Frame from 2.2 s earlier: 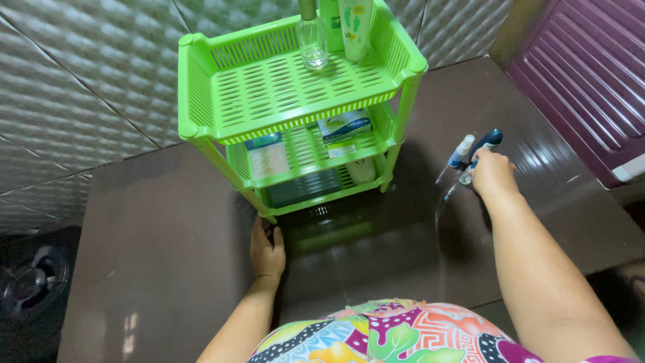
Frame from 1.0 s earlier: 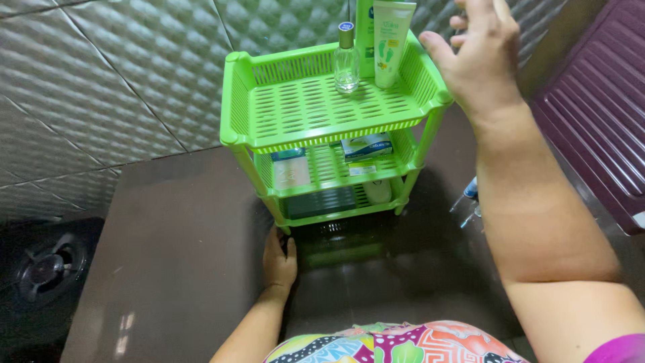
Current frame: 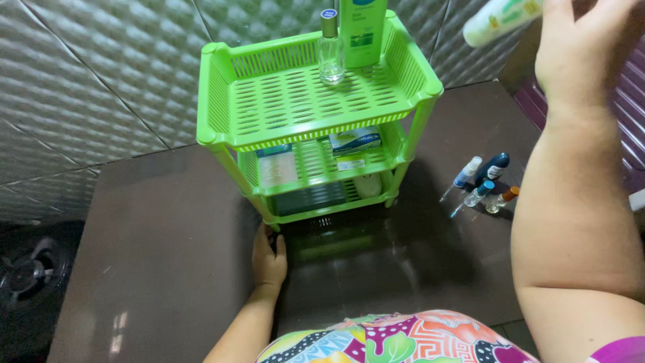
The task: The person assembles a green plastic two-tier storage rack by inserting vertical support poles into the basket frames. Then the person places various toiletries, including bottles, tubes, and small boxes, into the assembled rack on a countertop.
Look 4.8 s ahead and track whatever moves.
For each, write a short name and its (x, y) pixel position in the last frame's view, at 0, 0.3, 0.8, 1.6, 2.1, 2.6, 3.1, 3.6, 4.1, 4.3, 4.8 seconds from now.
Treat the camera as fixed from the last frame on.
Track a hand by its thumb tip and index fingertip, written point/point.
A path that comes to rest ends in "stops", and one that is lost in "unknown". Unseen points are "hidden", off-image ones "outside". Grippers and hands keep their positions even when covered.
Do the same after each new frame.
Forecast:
white cream tube with green print: (464, 84) (507, 110) (478, 146) (479, 154) stops
green Vaseline lotion bottle: (362, 22) (362, 22) (362, 22) (362, 22) (361, 17) (428, 53) (490, 86) (477, 117) (472, 122) (457, 134) (457, 134)

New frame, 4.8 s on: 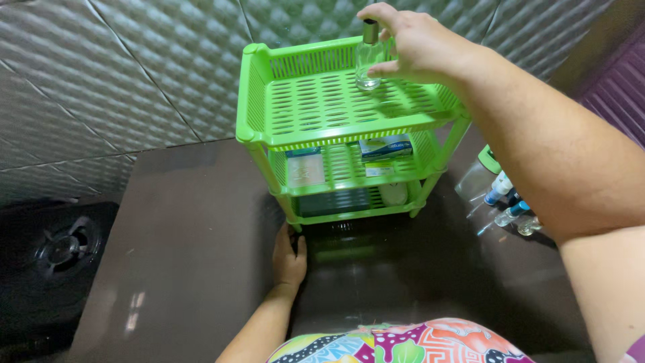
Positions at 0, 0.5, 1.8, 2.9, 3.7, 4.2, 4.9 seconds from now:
clear glass perfume bottle with silver cap: (369, 61) (404, 46) (563, 220) stops
blue and white soap box: (385, 148) (385, 148) (385, 148) (374, 142) (367, 149) (463, 209) (508, 226)
left hand: (302, 238)/(287, 219) (302, 238)/(288, 219) (303, 235)/(288, 215) (306, 236)/(291, 217) (307, 236)/(292, 216) (307, 236)/(287, 213) (316, 246)/(294, 220)
right hand: (372, 73)/(367, 15) (397, 58)/(408, 28) (548, 223)/(583, 206) (383, 146)/(377, 135) (389, 156)/(393, 144) (466, 230)/(478, 196) (503, 245)/(522, 218)

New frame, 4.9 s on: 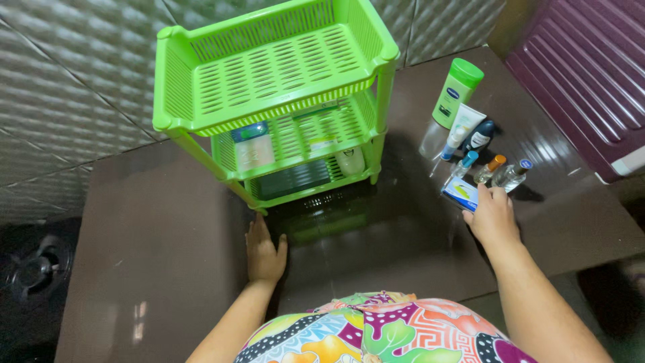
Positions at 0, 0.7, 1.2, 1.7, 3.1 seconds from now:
small green and white box: (321, 143) (330, 148) (333, 135) (417, 157) hidden
left hand: (284, 237)/(258, 213) (288, 239)/(268, 215) (284, 238)/(264, 215) (284, 237)/(266, 214) (286, 238)/(271, 219)
right hand: (463, 213)/(477, 184) (325, 153)/(333, 137) (333, 144)/(333, 120) (423, 158)/(418, 149) (336, 113)/(347, 102)

